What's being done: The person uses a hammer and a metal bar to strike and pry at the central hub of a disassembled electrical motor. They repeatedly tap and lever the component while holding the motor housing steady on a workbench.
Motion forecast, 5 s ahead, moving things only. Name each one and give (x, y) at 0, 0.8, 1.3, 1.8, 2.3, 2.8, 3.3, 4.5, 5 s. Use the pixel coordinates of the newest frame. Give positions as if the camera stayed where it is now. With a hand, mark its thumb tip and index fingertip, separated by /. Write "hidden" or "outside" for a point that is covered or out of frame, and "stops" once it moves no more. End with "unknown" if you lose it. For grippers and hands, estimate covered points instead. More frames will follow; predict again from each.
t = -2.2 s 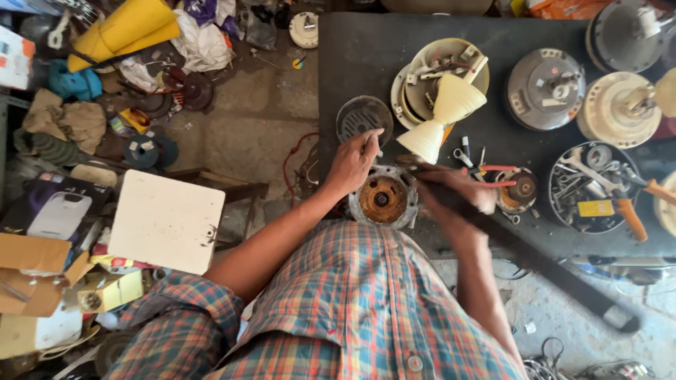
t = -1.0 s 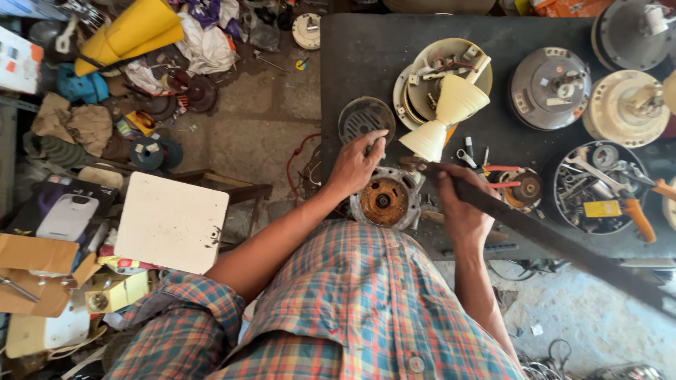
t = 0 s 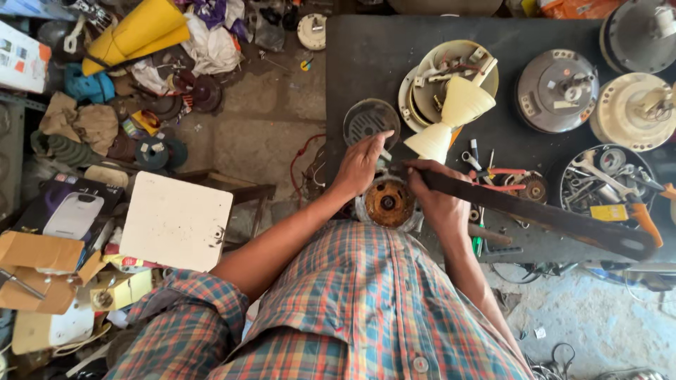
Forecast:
long flat dark metal bar: (539, 213) (521, 200) (517, 218) (521, 217) (520, 211) (519, 199) (521, 186) (539, 189) (538, 181)
left hand: (379, 137)/(389, 131) (380, 139)/(389, 132) (380, 141)/(389, 132) (381, 140)/(391, 131) (381, 140)/(392, 132) (382, 145)/(393, 131) (375, 136)/(391, 131) (367, 128)/(391, 130) (368, 132)/(391, 130)

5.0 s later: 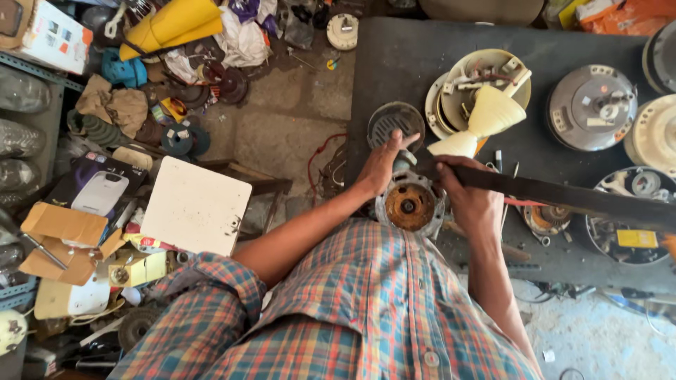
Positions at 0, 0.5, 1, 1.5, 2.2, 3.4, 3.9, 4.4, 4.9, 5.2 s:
long flat dark metal bar: (566, 196) (561, 194) (560, 187) (550, 191) (556, 190) (532, 169) (527, 187) (533, 212) (535, 215) (542, 195)
right hand: (433, 164)/(429, 156) (428, 164)/(423, 159) (426, 169)/(421, 162) (417, 176)/(412, 170) (423, 172)/(420, 166) (417, 172)/(416, 167) (417, 174)/(414, 166) (415, 176)/(412, 171) (415, 179)/(410, 172) (421, 169)/(416, 160)

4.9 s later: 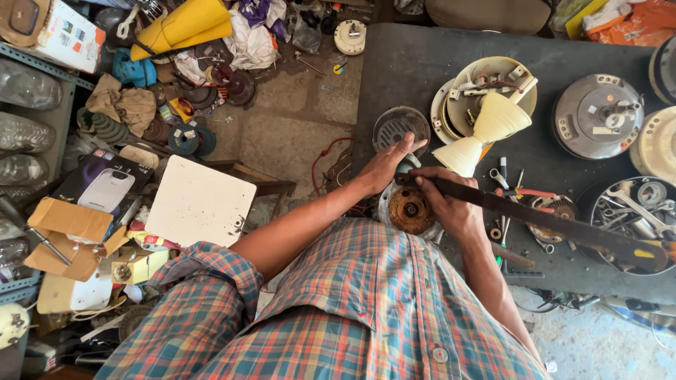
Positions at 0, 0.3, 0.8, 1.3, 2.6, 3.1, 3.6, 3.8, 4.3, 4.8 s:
long flat dark metal bar: (541, 220) (548, 200) (544, 206) (573, 228) (614, 190) (570, 144) (547, 164) (541, 188) (538, 200) (533, 202)
grey motor housing with rusty hub: (411, 208) (412, 208) (411, 210) (414, 206) (407, 175) (406, 173) (403, 174) (403, 173) stops
left hand: (406, 139)/(422, 143) (408, 137)/(424, 143) (407, 137)/(426, 144) (419, 158)/(414, 131) (410, 138)/(382, 104) (432, 195)/(369, 142) (433, 202)/(365, 145) (432, 200)/(367, 145) (430, 197)/(365, 143) (431, 195)/(362, 143)
right hand: (420, 180)/(416, 173) (427, 170)/(422, 161) (419, 169)/(417, 161) (457, 173)/(457, 166) (486, 163)/(483, 158) (443, 146)/(437, 138) (432, 164)/(436, 144) (431, 163)/(432, 150) (427, 161)/(426, 148) (429, 166)/(426, 154)

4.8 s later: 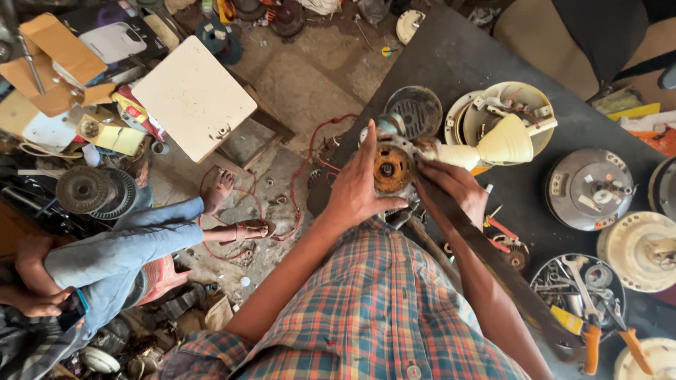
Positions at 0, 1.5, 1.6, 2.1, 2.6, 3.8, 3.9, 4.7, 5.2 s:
long flat dark metal bar: (496, 264) (514, 263) (510, 258) (508, 253) (514, 243) (530, 235) (524, 214) (519, 221) (511, 208)
right hand: (419, 179)/(422, 166) (426, 177)/(431, 164) (424, 175)/(431, 161) (420, 174)/(425, 160) (418, 175)/(424, 159) (416, 170)/(420, 155) (415, 173)/(419, 159) (415, 167)/(421, 152) (410, 165)/(412, 148)

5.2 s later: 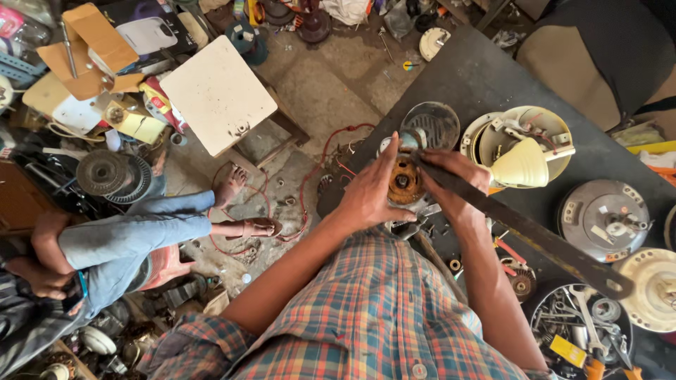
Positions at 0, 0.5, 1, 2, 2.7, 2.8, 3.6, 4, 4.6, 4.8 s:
long flat dark metal bar: (525, 227) (526, 225) (524, 233) (521, 217) (518, 209) (524, 221) (520, 221) (526, 215) (542, 204) (538, 204)
right hand: (427, 175)/(430, 160) (424, 174)/(427, 157) (421, 171)/(425, 154) (418, 165)/(423, 149) (420, 164)/(422, 147) (419, 165)/(422, 147) (415, 176)/(417, 158) stops

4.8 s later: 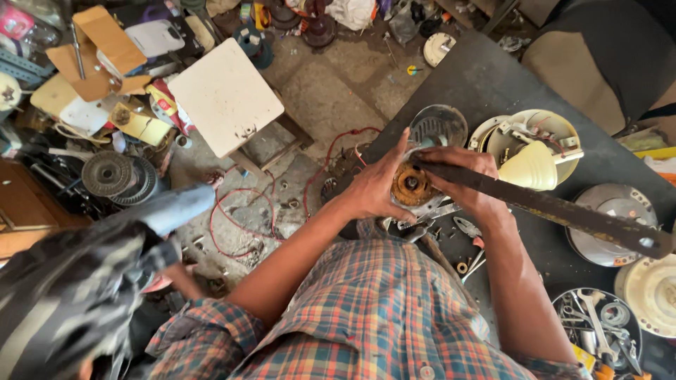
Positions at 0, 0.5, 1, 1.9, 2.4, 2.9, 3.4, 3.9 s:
long flat dark metal bar: (544, 205) (545, 198) (536, 214) (589, 260) (586, 264) (578, 259) (566, 253) (543, 290)
left hand: (413, 228)/(403, 133) (412, 228)/(404, 132) (411, 226)/(402, 131) (420, 144)/(413, 131) (426, 145)/(399, 151) (435, 195)/(399, 123) (435, 215)/(409, 132) (434, 215)/(406, 130)
right hand: (427, 176)/(427, 158) (431, 175)/(430, 157) (427, 178)/(428, 161) (482, 195)/(492, 179) (483, 197)/(495, 179) (467, 180)/(470, 164) (448, 182)/(449, 171) (446, 189)/(453, 178)

